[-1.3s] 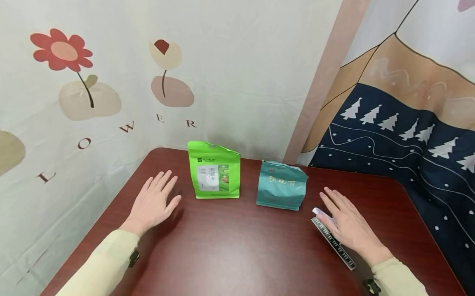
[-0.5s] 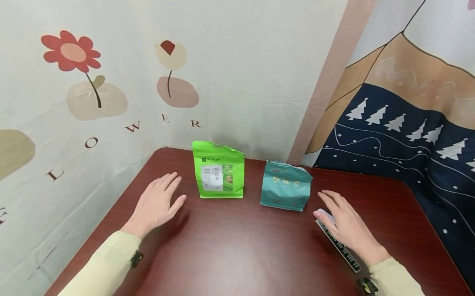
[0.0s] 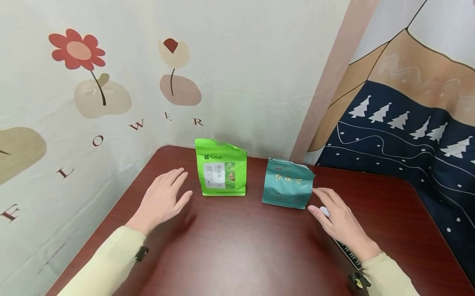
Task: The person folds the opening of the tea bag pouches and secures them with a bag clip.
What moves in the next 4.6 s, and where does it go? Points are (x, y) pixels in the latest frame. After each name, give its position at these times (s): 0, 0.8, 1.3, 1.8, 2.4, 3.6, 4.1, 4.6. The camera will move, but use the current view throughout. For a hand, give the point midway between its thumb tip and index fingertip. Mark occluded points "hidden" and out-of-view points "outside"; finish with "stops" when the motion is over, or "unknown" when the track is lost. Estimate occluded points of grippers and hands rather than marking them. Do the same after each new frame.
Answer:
left hand: (180, 183) (189, 181) (196, 175) (201, 169) (205, 162) (209, 150) (209, 146) (207, 144)
right hand: (305, 200) (292, 194) (279, 189) (268, 183) (259, 176) (243, 162) (239, 157) (236, 156)

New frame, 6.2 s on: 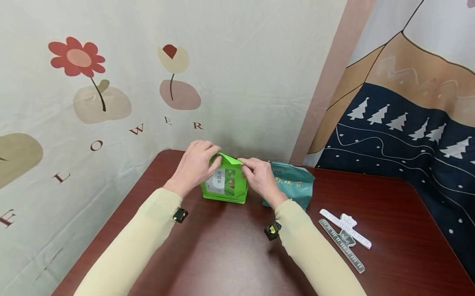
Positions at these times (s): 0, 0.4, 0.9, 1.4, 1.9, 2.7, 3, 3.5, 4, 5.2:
left hand: (213, 154) (217, 154) (216, 156) (216, 158) (219, 160) (223, 161) (223, 163) (220, 160) (218, 158) (213, 159)

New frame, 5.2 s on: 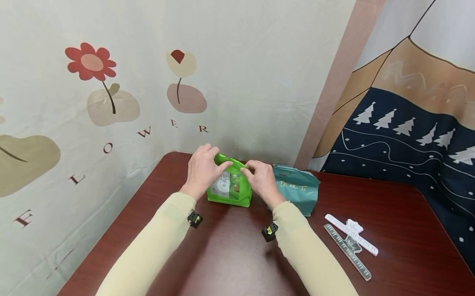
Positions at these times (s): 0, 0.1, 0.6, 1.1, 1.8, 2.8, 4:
right hand: (236, 172) (236, 172) (237, 168) (239, 169) (244, 172) (261, 183) (292, 199)

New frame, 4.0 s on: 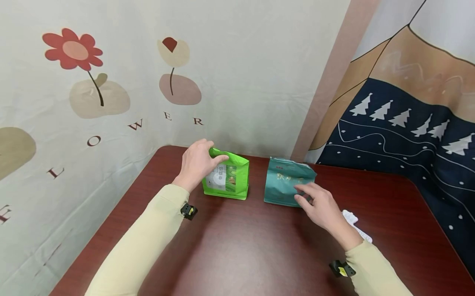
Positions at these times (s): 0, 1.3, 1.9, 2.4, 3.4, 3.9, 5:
clear piano-key bag clip: (346, 242) (346, 242) (346, 242) (343, 241) (343, 244) (339, 243) (313, 219)
right hand: (289, 193) (323, 216) (330, 225) (335, 228) (338, 236) (333, 237) (306, 214)

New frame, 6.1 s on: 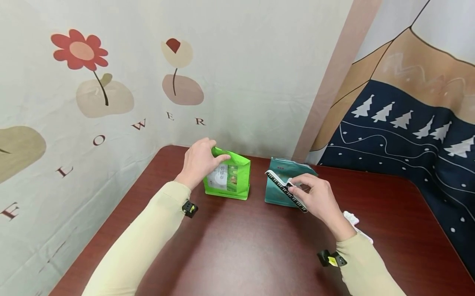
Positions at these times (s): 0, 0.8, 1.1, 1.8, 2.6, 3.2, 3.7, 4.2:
clear piano-key bag clip: (287, 191) (274, 181) (270, 178) (264, 173) (262, 169) (260, 167) stops
right hand: (284, 187) (271, 177) (266, 174) (262, 169) (258, 168) stops

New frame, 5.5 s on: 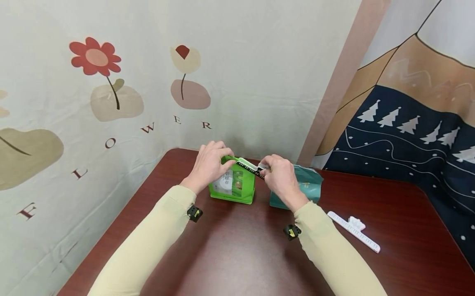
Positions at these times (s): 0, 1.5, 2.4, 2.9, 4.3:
clear piano-key bag clip: (258, 170) (257, 169) (253, 166) (252, 166) (249, 164)
left hand: (228, 161) (222, 153) (218, 152) stops
right hand: (256, 168) (254, 165) (252, 163) (251, 163) (246, 160)

